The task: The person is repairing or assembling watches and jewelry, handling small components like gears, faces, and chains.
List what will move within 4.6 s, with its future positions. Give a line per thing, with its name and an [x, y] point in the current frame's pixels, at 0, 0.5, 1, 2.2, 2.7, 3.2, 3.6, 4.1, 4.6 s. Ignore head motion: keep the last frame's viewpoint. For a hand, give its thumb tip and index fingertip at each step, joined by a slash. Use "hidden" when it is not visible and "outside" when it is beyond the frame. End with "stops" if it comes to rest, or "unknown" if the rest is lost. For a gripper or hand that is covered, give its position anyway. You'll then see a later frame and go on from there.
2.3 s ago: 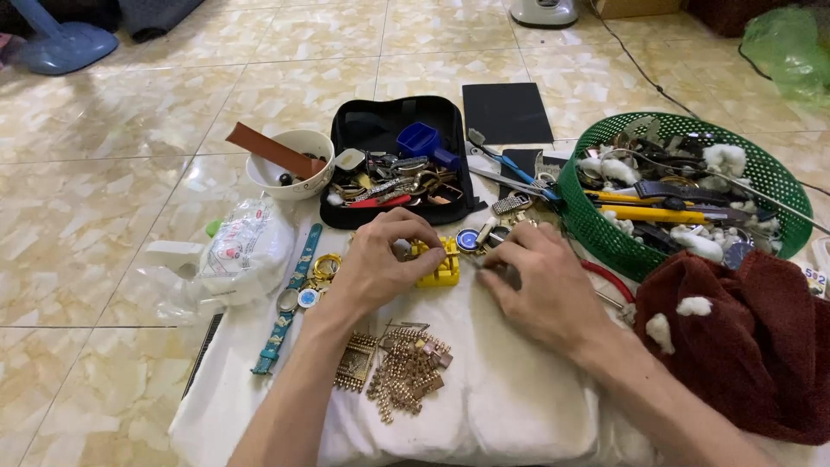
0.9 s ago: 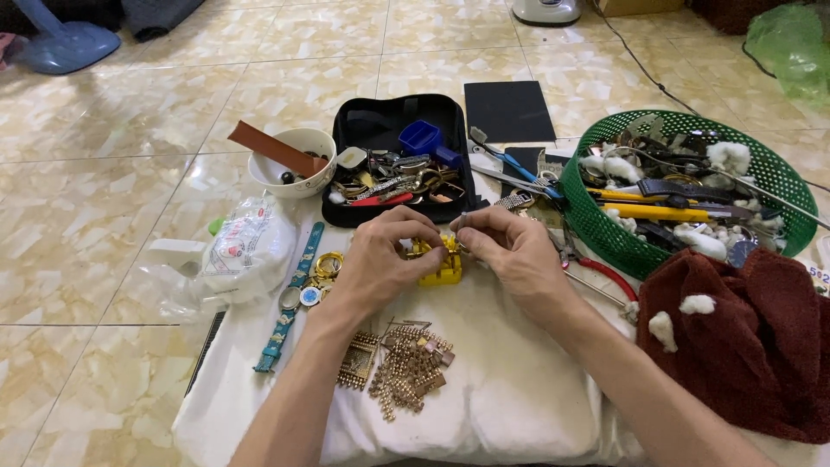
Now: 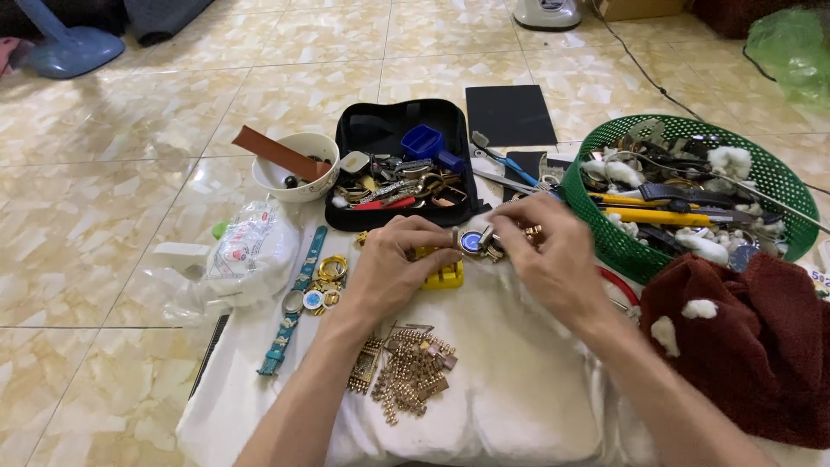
small watchmaker's hammer: [532, 256] [527, 237] [512, 237] [514, 234] [530, 217] [526, 224] [530, 221] [525, 225] [538, 208]
right hand: [495, 225]/[488, 220] [518, 234]/[510, 227] [516, 240]/[502, 234] [522, 240]/[512, 230] [550, 223]/[536, 218] [546, 229]/[534, 221] [551, 222]/[537, 221] [548, 230]/[536, 224] [558, 221]/[544, 217]

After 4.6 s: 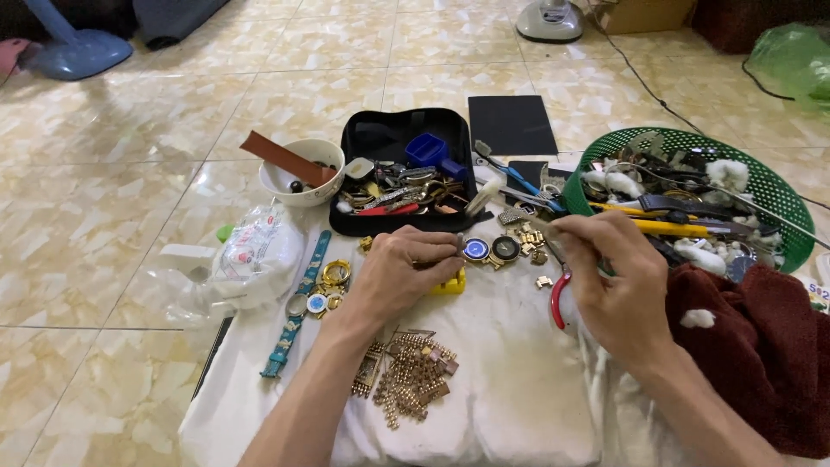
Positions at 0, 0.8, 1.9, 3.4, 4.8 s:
yellow plastic watch band holder block: [450, 280] [447, 275] [441, 265] [448, 281] [448, 281]
small watchmaker's hammer: [542, 215] [537, 228] [538, 262] stops
gold metal link watch band: hidden [420, 257] hidden [363, 233] [422, 243]
thin metal pin punch: [460, 243] [459, 240] [440, 215] [333, 184] [418, 204]
left hand: [461, 263]/[467, 246] [458, 261]/[465, 248] [449, 235]/[446, 231] [356, 184]/[362, 191] [427, 215]/[431, 216]
right hand: [562, 228]/[548, 225] [555, 239]/[543, 231] [460, 286]/[459, 243] [429, 262]/[430, 267] [430, 242]/[428, 235]

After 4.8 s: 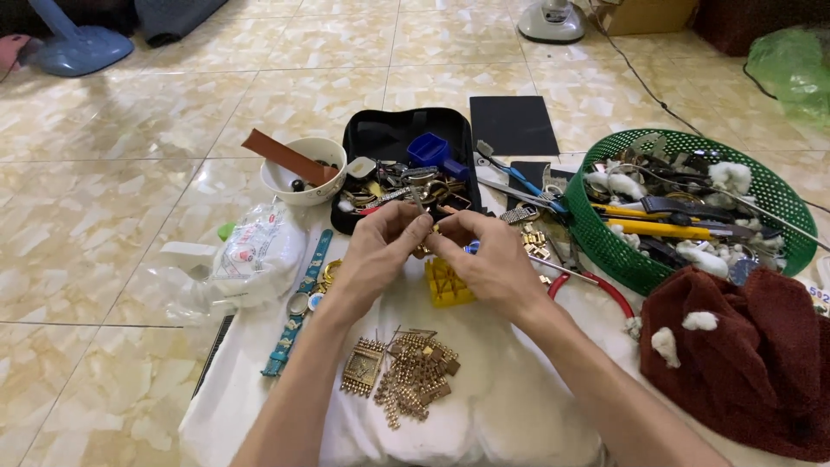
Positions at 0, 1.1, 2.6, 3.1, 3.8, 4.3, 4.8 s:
gold metal link watch band: [423, 244] [421, 227] [441, 262] [435, 259] [430, 264] stops
thin metal pin punch: [419, 205] hidden [440, 212] [448, 214] [451, 218] [455, 222] [427, 198]
left hand: [428, 216]/[432, 218] [419, 216]/[417, 214] [446, 234]/[444, 231] [443, 224]/[445, 222] [447, 232]/[447, 227] [445, 235]/[448, 231] [424, 217]/[427, 221]
right hand: [431, 244]/[429, 236] [430, 239]/[426, 220] [455, 266]/[445, 262] [454, 265]/[449, 255] [435, 296]/[433, 259] [447, 273]/[437, 264] [438, 271]/[440, 248]

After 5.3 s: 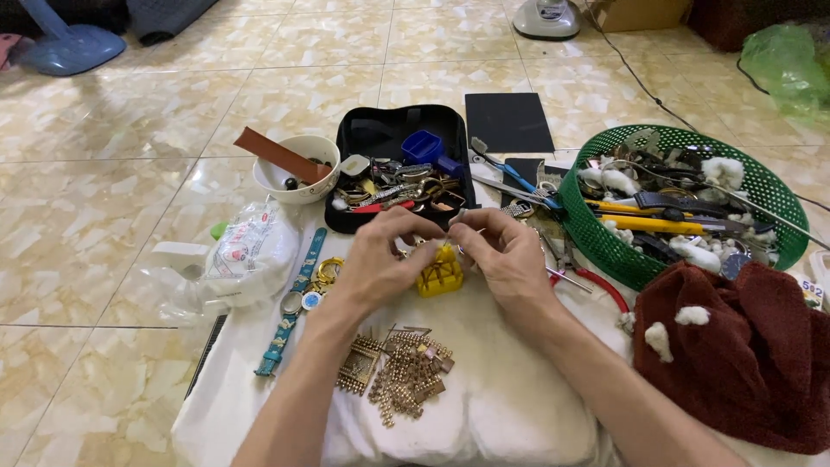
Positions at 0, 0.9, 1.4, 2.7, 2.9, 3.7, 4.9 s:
small watchmaker's hammer: [547, 270] [547, 270] [547, 270] [547, 270] [520, 253] [520, 248] [517, 223]
left hand: [432, 246]/[440, 235] [425, 261]/[430, 244] [420, 263]/[432, 248] [454, 249]/[453, 237] [452, 246]/[455, 237] [450, 245]/[456, 236] [453, 251]/[453, 238]
right hand: [450, 233]/[449, 224] [440, 250]/[440, 234] [435, 249]/[437, 233] [449, 254]/[444, 247] [491, 244]/[492, 236] [510, 248]/[512, 243] [526, 229]/[511, 220]

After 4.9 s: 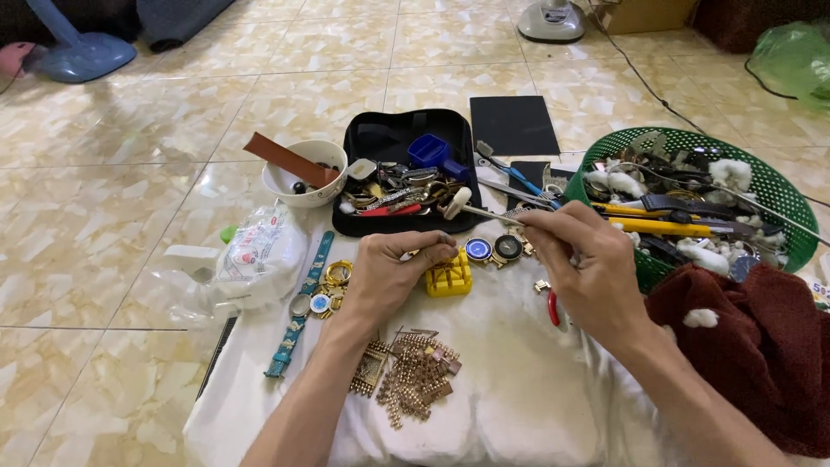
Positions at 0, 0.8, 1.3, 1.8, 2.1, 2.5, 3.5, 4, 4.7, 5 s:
yellow plastic watch band holder block: [447, 275] [449, 275] [445, 269] [445, 269] [461, 256] [486, 274] [465, 259] hidden hidden hidden
small watchmaker's hammer: [519, 223] [511, 242] [520, 262] stops
gold metal link watch band: [410, 257] [414, 258] [412, 251] hidden hidden hidden [365, 229] [374, 241] [404, 249] [408, 243]
thin metal pin punch: [453, 243] hidden hidden [420, 217] [406, 211] [407, 211] [340, 197] [360, 197] [385, 209] [396, 214]
left hand: [456, 252]/[456, 238] [459, 270]/[454, 250] [453, 252]/[448, 237] [439, 234]/[430, 218] [427, 222]/[418, 207] [429, 221]/[418, 205] [359, 196]/[350, 190] [380, 201]/[372, 192] [417, 225]/[405, 223] [422, 232]/[409, 226]
right hand: [529, 229]/[514, 220] [531, 249]/[507, 236] [450, 297]/[448, 231] [438, 289]/[444, 247] [461, 284]/[458, 240] [471, 282]/[461, 255] [401, 267]/[394, 271] [438, 274]/[440, 268] [420, 251]/[415, 250] [427, 245]/[420, 245]

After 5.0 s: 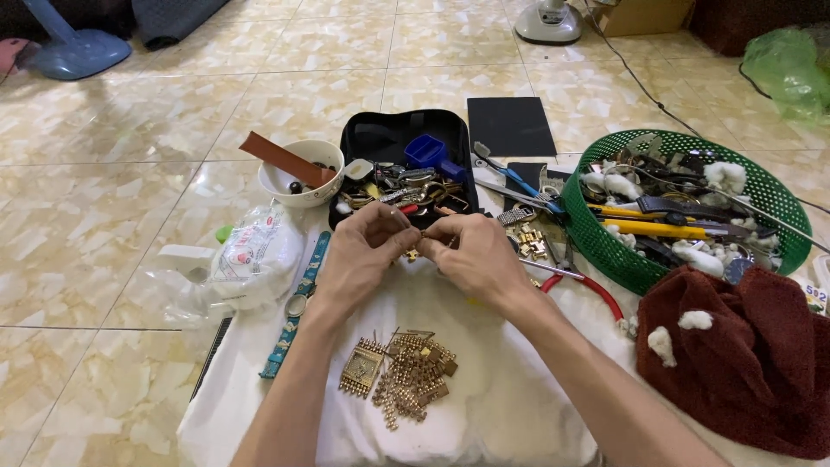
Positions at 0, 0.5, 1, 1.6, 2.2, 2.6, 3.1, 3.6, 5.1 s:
yellow plastic watch band holder block: hidden hidden [471, 281] [452, 285] stops
gold metal link watch band: [409, 243] [388, 257] [406, 257] [429, 258] [437, 262] [425, 263] [423, 263] stops
thin metal pin punch: [397, 214] [387, 213] [403, 215] [421, 230] [423, 232] [435, 242] hidden hidden [454, 245]
left hand: [422, 232]/[409, 225] [403, 226]/[398, 217] [420, 231]/[415, 220] [443, 250]/[434, 235] [446, 253]/[439, 239] [450, 265]/[445, 252] [453, 259]/[448, 249] [450, 258]/[447, 251] [457, 261]/[463, 252]
right hand: [428, 245]/[420, 245] [433, 241]/[426, 238] [479, 306]/[444, 245] [437, 261]/[443, 244] [450, 268]/[449, 266] [457, 276]/[452, 271] [452, 272]/[450, 270] [461, 268]/[455, 273] [490, 252]/[486, 246]

